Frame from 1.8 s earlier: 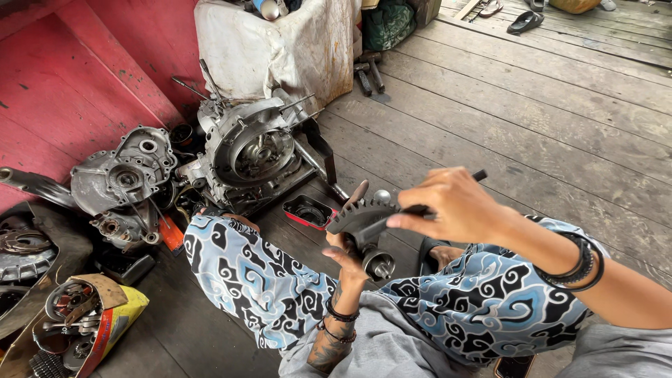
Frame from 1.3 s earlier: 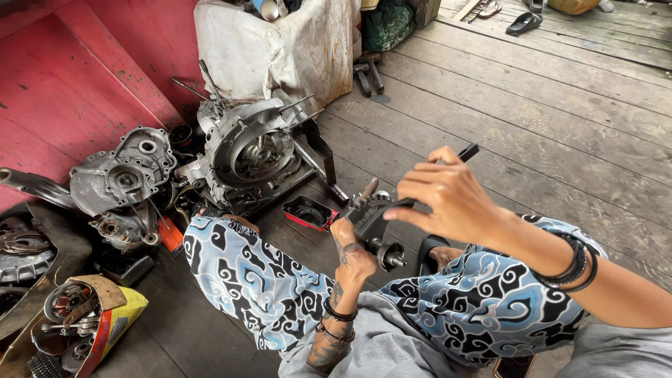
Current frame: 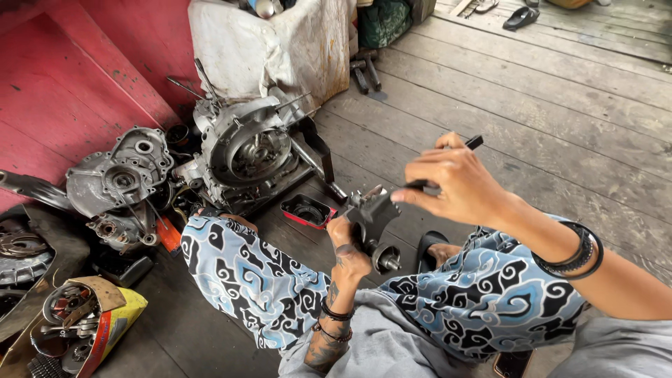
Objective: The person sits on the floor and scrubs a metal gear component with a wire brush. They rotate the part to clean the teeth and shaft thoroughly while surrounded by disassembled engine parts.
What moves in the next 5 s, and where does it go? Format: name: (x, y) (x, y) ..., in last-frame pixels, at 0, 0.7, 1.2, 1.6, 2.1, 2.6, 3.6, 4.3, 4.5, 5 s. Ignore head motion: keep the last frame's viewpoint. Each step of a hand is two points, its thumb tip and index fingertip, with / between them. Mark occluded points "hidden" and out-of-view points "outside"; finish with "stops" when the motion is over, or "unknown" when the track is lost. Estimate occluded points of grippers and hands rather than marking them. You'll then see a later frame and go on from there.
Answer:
metal sector gear with shaft: (372, 224) (381, 243) (378, 242) (368, 242) (361, 233) (365, 238) (393, 256) (390, 248) (390, 254) (397, 254)
black-handled wire brush: (422, 183) (439, 175) (444, 174) (451, 176) (441, 168) (430, 190) (439, 157) (439, 171) (440, 152) (422, 165)
left hand: (361, 220)/(356, 214) (364, 222)/(361, 250) (352, 226)/(361, 246) (343, 225)/(355, 234) (339, 228)/(327, 214) (344, 228)/(337, 215) (370, 244)/(384, 246) (364, 230)/(372, 245) (368, 235)/(377, 251) (375, 233)/(379, 253)
right hand: (394, 195)/(415, 194) (416, 198)/(428, 189) (422, 194)/(434, 183) (429, 206)/(440, 191) (422, 190)/(434, 174) (419, 221)/(426, 199) (423, 158)/(437, 164) (414, 172)/(439, 180) (412, 148)/(438, 159) (399, 165)/(421, 172)

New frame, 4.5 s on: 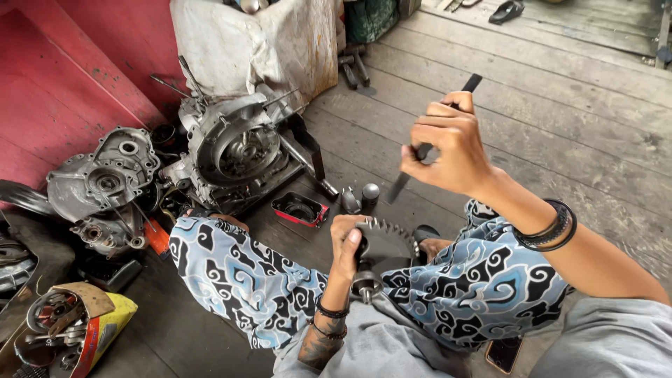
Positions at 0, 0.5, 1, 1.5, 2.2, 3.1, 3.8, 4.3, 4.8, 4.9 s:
metal sector gear with shaft: (381, 250) (388, 249) (386, 254) (391, 257) (392, 263) (396, 266) (370, 248) (370, 244) (352, 228) (352, 231)
black-handled wire brush: (427, 147) (410, 161) (413, 172) (412, 177) (422, 174) (416, 178) (414, 191) (416, 187) (418, 190) (416, 194)
left hand: (359, 232)/(368, 248) (366, 230)/(370, 249) (362, 233)/(369, 250) (373, 239)/(378, 255) (366, 235)/(372, 256) (375, 240)/(378, 260) (354, 263)/(342, 228) (333, 240)/(342, 221) (323, 219)/(331, 216) (321, 216)/(329, 216)
right hand: (400, 144)/(426, 154) (387, 161)/(410, 168) (389, 175)/(416, 181) (387, 177)/(415, 184) (399, 173)/(423, 181) (394, 177)/(419, 185) (397, 189)/(420, 200) (395, 178)/(421, 193) (396, 186)/(425, 195) (392, 193)/(421, 202)

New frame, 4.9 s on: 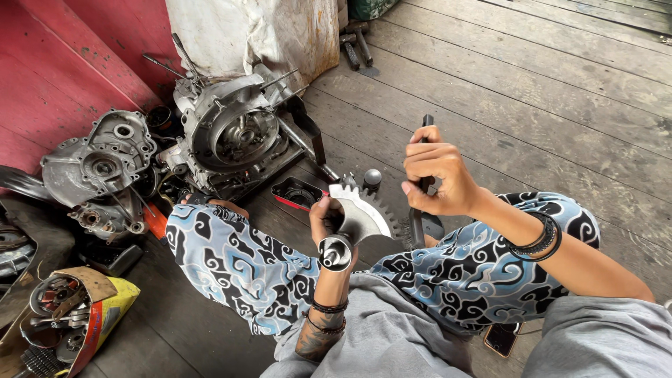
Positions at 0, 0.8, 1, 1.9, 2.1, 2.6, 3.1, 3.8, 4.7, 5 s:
metal sector gear with shaft: (354, 218) (366, 225) (368, 228) (379, 225) (375, 226) (376, 221) (374, 216) (381, 223) (386, 223) (376, 217)
black-handled wire brush: (422, 183) (438, 162) (435, 169) (426, 156) (435, 156) (439, 139) (432, 160) (437, 160) (438, 162) (432, 172)
left hand: (322, 203)/(330, 203) (349, 226)/(339, 208) (350, 226)/(337, 209) (362, 214)/(358, 236) (358, 219)/(359, 221) (352, 213)/(358, 219) (350, 210)/(362, 216) (348, 206)/(368, 205) (362, 211)/(365, 194) (344, 200)/(368, 206)
right hand: (397, 182)/(427, 191) (417, 156)/(442, 171) (409, 165)/(435, 179) (407, 147)/(429, 164) (414, 147)/(438, 165) (414, 127)/(434, 144) (404, 157)/(425, 171) (412, 152)/(432, 166) (412, 158)/(434, 170) (407, 174)/(429, 185)

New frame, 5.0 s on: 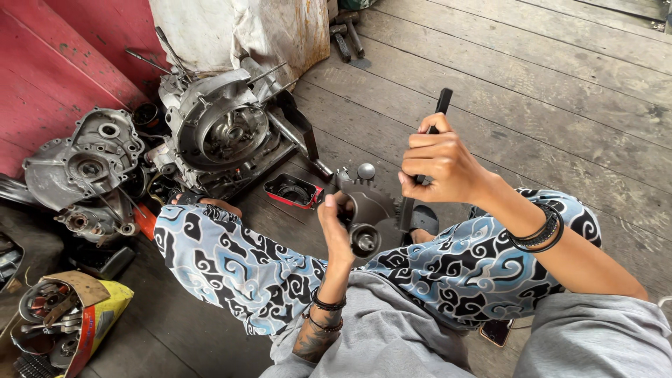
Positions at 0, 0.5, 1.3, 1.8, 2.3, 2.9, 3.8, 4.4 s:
metal sector gear with shaft: (369, 213) (361, 209) (361, 190) (359, 198) (357, 214) (375, 224) (365, 225) (359, 219)
black-handled wire brush: (423, 167) (420, 170) (401, 177) (418, 208) (413, 169) (410, 177) (406, 187) (403, 193)
left hand: (334, 197)/(360, 201) (329, 191)/(341, 204) (342, 174)/(353, 183) (331, 177)/(378, 172) (340, 222)/(349, 206) (320, 197)/(363, 213) (307, 201)/(349, 213) (295, 204)/(339, 209)
right hand: (398, 169)/(420, 180) (395, 172)/(418, 181) (375, 179)/(383, 179) (387, 207)/(380, 197) (410, 234)/(412, 179) (372, 232)/(402, 196) (381, 237)/(402, 197) (374, 255)/(398, 214)

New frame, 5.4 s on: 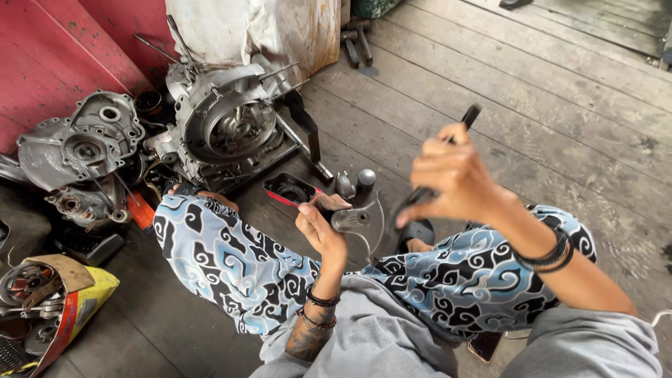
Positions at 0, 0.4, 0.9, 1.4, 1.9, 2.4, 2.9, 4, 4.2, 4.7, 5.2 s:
metal sector gear with shaft: (362, 223) (374, 228) (379, 231) (381, 229) (382, 232) (387, 233) (371, 221) (372, 230) (369, 228) (361, 225) (357, 221)
black-handled wire brush: (433, 178) (420, 190) (426, 183) (432, 174) (427, 172) (417, 185) (417, 187) (415, 187) (426, 166) (421, 187) (415, 199)
left hand: (301, 204)/(341, 213) (322, 196)/(358, 215) (329, 194)/(364, 218) (332, 188)/(364, 216) (336, 189)/(366, 215) (336, 192)/(368, 218) (316, 199)/(358, 213) (316, 202)/(355, 219) (313, 200)/(348, 216) (303, 224)/(345, 213) (297, 219)/(343, 210)
right hand: (395, 223)/(425, 191) (392, 252)/(413, 215) (398, 243)/(423, 201) (402, 230)/(427, 191) (396, 222)/(422, 186) (379, 230)/(408, 202) (367, 230)/(403, 203) (388, 243)/(412, 203) (390, 207)/(419, 179) (381, 206)/(415, 193) (380, 218)/(412, 206)

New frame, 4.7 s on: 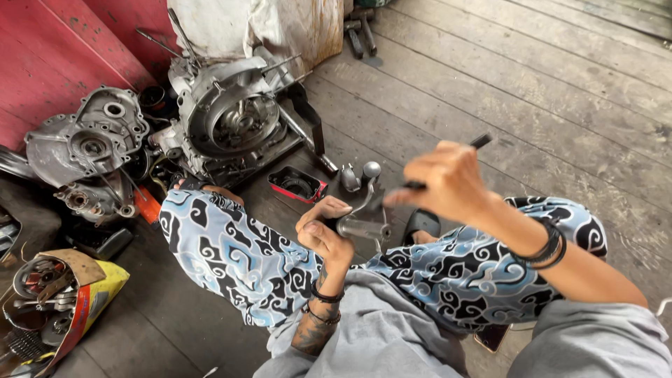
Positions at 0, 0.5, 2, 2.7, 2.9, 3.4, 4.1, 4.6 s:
metal sector gear with shaft: (364, 220) (360, 217) (363, 223) (385, 241) (373, 238) (382, 235) (383, 242) (388, 242)
black-handled wire brush: (425, 182) (419, 193) (431, 183) (412, 193) (429, 163) (430, 182) (434, 179) (436, 177)
left hand: (306, 220)/(349, 209) (300, 216)/(346, 206) (300, 198)/(340, 210) (325, 197)/(368, 223) (313, 195)/(356, 219) (327, 193)/(363, 217) (336, 192)/(370, 220) (341, 190)/(377, 221)
right hand: (385, 201)/(419, 187) (384, 213)/(416, 201) (397, 203)/(436, 189) (389, 214)/(404, 209) (403, 172)/(422, 167) (402, 203)/(424, 204) (406, 199)/(428, 201) (401, 194)/(430, 198)

